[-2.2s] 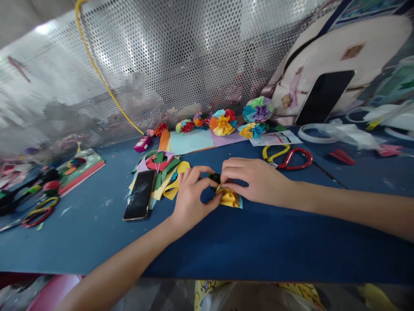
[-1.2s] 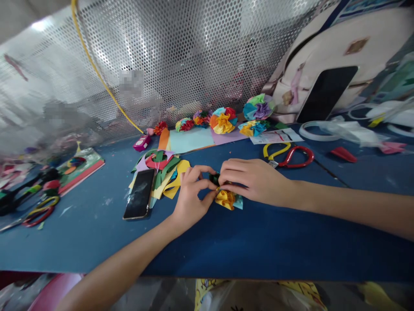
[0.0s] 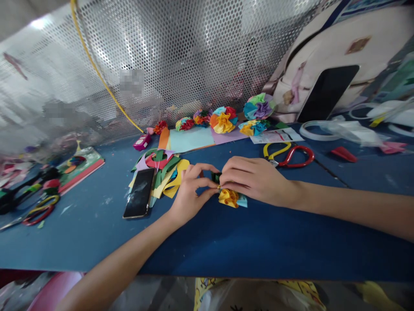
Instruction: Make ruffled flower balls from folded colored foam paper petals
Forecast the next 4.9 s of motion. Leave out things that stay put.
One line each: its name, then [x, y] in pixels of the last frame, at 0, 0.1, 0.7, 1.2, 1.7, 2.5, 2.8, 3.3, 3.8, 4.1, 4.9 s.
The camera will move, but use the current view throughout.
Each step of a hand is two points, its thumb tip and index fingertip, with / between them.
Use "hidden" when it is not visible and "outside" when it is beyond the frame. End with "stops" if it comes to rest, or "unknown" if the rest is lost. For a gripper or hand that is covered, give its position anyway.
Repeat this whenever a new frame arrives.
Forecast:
yellow, green and blue folded petal bundle tied with thread: [228, 194] [228, 193] [229, 193] [228, 194] [220, 187] [218, 186] [218, 186] [220, 188] [220, 188] [219, 189] [218, 192]
left hand: [220, 186]/[219, 192] [219, 186]/[219, 192] [214, 184]/[219, 192] [216, 186]/[218, 190] [216, 182]/[218, 191] [213, 180]/[219, 183] [213, 180]/[218, 184] [218, 182]/[220, 186] [218, 181]/[219, 187] [215, 180]/[217, 186] [211, 184]/[216, 188]
right hand: [223, 182]/[222, 184] [223, 182]/[221, 184] [222, 183]/[223, 184] [220, 183]/[224, 185] [220, 180]/[226, 181] [241, 161]/[242, 165] [238, 169]/[240, 175] [235, 174]/[228, 181] [233, 176]/[227, 181] [231, 176]/[225, 181] unknown

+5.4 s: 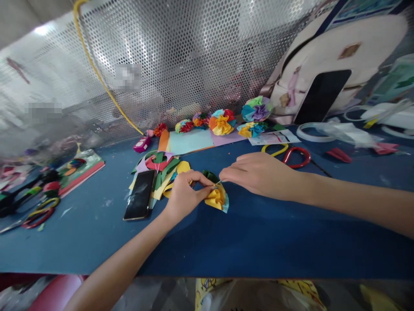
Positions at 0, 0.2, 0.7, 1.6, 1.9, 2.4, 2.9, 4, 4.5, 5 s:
yellow, green and blue folded petal bundle tied with thread: [217, 194] [217, 193] [219, 192] [219, 192] [220, 192] [220, 191] [220, 190] [222, 184] stops
left hand: [212, 187]/[214, 190] [213, 187]/[214, 191] [218, 182]/[215, 184] [216, 186]/[217, 189] [214, 184]/[218, 189] [215, 184]/[219, 188] [217, 184]/[219, 189] [209, 180]/[211, 179] [213, 184]/[215, 181] [210, 183]/[207, 172]
right hand: [228, 172]/[226, 181] [223, 177]/[225, 183] [220, 181]/[224, 185] [221, 183]/[225, 185] [225, 181]/[223, 185] [224, 179]/[227, 184] [221, 182]/[225, 186] [226, 174]/[221, 168] [226, 175]/[222, 170] [228, 178]/[222, 173]

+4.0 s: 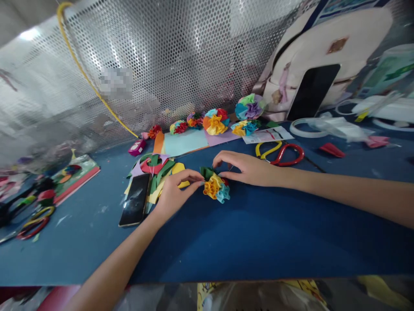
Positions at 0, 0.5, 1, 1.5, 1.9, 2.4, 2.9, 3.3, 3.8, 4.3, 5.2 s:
yellow, green and blue folded petal bundle tied with thread: [215, 186] [216, 186] [216, 187] [216, 188] [217, 189] [218, 189] [220, 192] stops
left hand: [202, 183]/[204, 181] [206, 187]/[208, 184] [203, 186]/[200, 174] [202, 185]/[203, 182] [205, 185]/[207, 186] [205, 187]/[206, 187] [208, 186]/[211, 187] [212, 188]/[214, 190] [209, 187]/[213, 188] [216, 189]/[212, 189] [214, 189]/[213, 191]
right hand: [218, 176]/[214, 169] [218, 177]/[215, 172] [221, 180]/[215, 175] [222, 183]/[217, 179] [221, 183]/[218, 178] [222, 182]/[219, 178] [217, 185]/[216, 181] [216, 185]/[222, 183] [221, 173]/[222, 180] [218, 180]/[221, 184] [216, 185]/[218, 184]

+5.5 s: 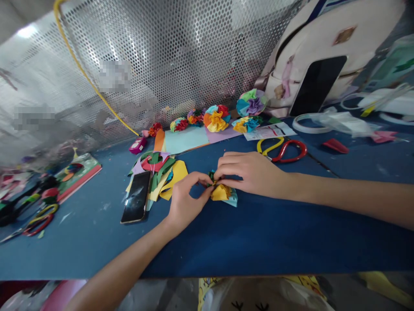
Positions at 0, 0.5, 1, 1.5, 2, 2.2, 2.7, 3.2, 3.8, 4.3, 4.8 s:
left hand: [208, 185]/[212, 186] [214, 186]/[214, 185] [212, 186]/[210, 188] [217, 186]/[213, 187] [216, 187]/[213, 190] [213, 185]/[215, 188] [212, 183]/[211, 186] [212, 183]/[213, 187] [214, 184]/[216, 188] [219, 186]/[215, 190] [217, 187]/[217, 191]

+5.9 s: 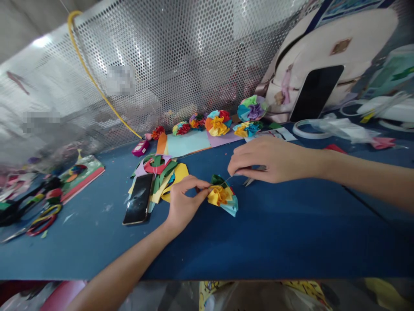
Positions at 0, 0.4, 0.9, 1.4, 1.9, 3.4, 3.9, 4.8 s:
left hand: [209, 187]/[211, 188] [211, 188]/[213, 190] [218, 189]/[220, 193] [217, 186]/[215, 196] [213, 187]/[215, 193] [214, 191]/[215, 197] [218, 191]/[216, 197] [213, 190]/[217, 193]
right hand: [236, 170]/[235, 175] [232, 176]/[233, 180] [225, 179]/[225, 184] [223, 181]/[224, 185] [223, 179]/[223, 181] [219, 186]/[222, 189] [223, 183]/[227, 190] [222, 189]/[223, 192]

